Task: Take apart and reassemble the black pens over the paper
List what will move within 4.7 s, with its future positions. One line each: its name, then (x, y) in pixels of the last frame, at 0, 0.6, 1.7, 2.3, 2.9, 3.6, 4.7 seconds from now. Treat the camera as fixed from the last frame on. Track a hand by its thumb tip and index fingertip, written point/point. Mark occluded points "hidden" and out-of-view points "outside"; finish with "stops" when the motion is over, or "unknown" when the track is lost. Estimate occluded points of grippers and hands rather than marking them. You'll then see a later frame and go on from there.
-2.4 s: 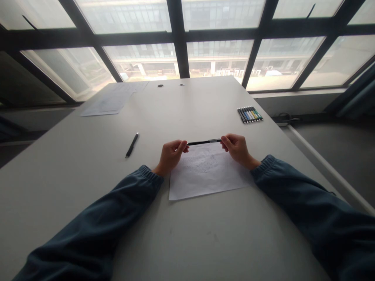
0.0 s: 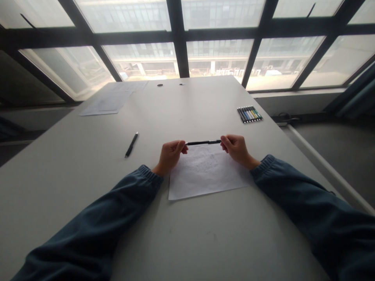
left hand: (185, 140)/(187, 151) (187, 142)/(187, 149) (189, 144)/(189, 146) (188, 144)/(187, 152) (185, 143)/(187, 155) (190, 145)/(188, 144) (192, 147)/(190, 140)
right hand: (221, 136)/(223, 148) (221, 135)/(222, 146) (216, 143)/(217, 147) (216, 144)/(216, 151) (216, 145)/(215, 150) (218, 141)/(217, 147) (218, 140)/(215, 141)

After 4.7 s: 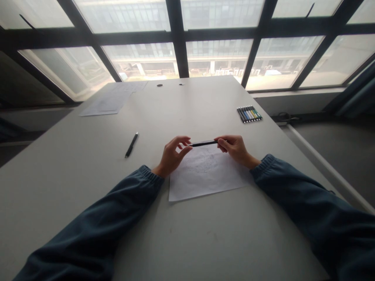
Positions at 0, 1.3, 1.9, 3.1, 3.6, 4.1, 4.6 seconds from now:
black pen barrel: (208, 143) (207, 146) (210, 142) (223, 129) (207, 142) (207, 147) (207, 147)
thin pen refill: hidden hidden hidden (198, 143) (207, 156) (207, 157) (205, 154)
left hand: (192, 147)/(190, 140) (190, 146)/(188, 158) (193, 148)/(196, 144) (192, 147)/(191, 147) (201, 158)/(201, 161) (201, 160)/(201, 162) (200, 156)/(200, 157)
right hand: (218, 140)/(215, 141) (215, 147)/(214, 144) (219, 141)/(218, 140) (232, 129)/(231, 130) (214, 141)/(213, 142) (213, 145)/(211, 146) (208, 153)/(207, 152)

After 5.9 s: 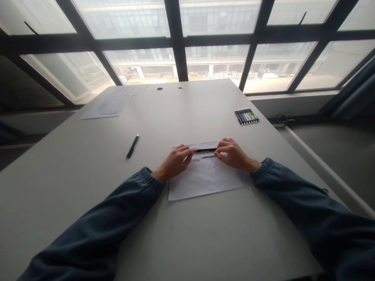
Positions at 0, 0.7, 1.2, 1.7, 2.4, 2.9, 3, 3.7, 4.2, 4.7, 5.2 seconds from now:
left hand: (193, 155)/(198, 152) (189, 158)/(193, 153) (181, 147)/(185, 146) (180, 150)/(182, 144) stops
right hand: (215, 154)/(217, 158) (215, 151)/(220, 157) (220, 142)/(219, 147) (227, 141)/(222, 139) stops

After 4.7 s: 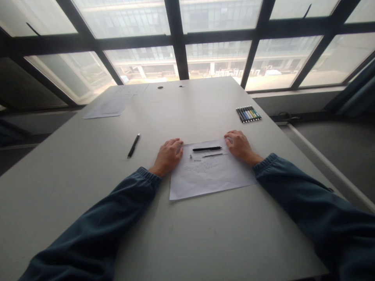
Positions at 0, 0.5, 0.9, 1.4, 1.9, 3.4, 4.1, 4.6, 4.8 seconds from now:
thin pen refill: (213, 155) (213, 155) (213, 155) (213, 155) (211, 154) (204, 155) (205, 149) stops
left hand: (182, 149)/(184, 143) (182, 148)/(184, 143) (190, 151)/(193, 147) (196, 160)/(196, 158) (194, 157)/(194, 159) (194, 155)/(195, 157) (193, 151)/(191, 151) (191, 149)/(192, 148) (192, 149)/(192, 147)
right hand: (227, 140)/(224, 138) (227, 139)/(224, 138) (227, 139)/(223, 137) (218, 146)/(216, 148) (218, 152)/(221, 156) (209, 157)/(210, 157) (213, 149)/(213, 152) stops

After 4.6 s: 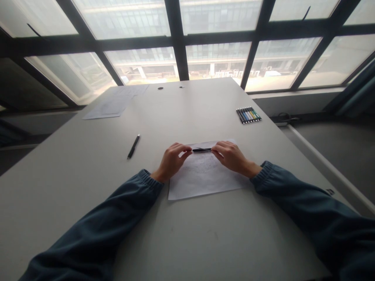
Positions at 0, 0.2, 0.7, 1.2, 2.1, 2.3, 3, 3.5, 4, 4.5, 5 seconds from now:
black pen barrel: (206, 149) (206, 149) (206, 149) (206, 149) (206, 149) (206, 149) (210, 143) (215, 137) (214, 138) (207, 146) (206, 148)
thin pen refill: (205, 151) (204, 152) (203, 153) (203, 154) (203, 156) (203, 156) (191, 142) (186, 139) (188, 141) hidden hidden
left hand: (192, 152)/(192, 150) (192, 151)/(192, 150) (195, 154)/(194, 152) (196, 156)/(196, 154) (194, 157)/(196, 157) (194, 157)/(196, 157) (182, 145)/(183, 146) (177, 143)/(178, 144) (179, 144)/(181, 145) (188, 151)/(189, 151) (192, 151)/(191, 148)
right hand: (213, 151)/(213, 154) (213, 152)/(212, 155) (211, 154)/(211, 158) (210, 156)/(211, 158) (215, 147)/(209, 145) (217, 143)/(211, 142) (215, 145)/(214, 145) (220, 141)/(218, 140) (221, 140)/(218, 140) (215, 147)/(212, 148) (214, 149)/(210, 149)

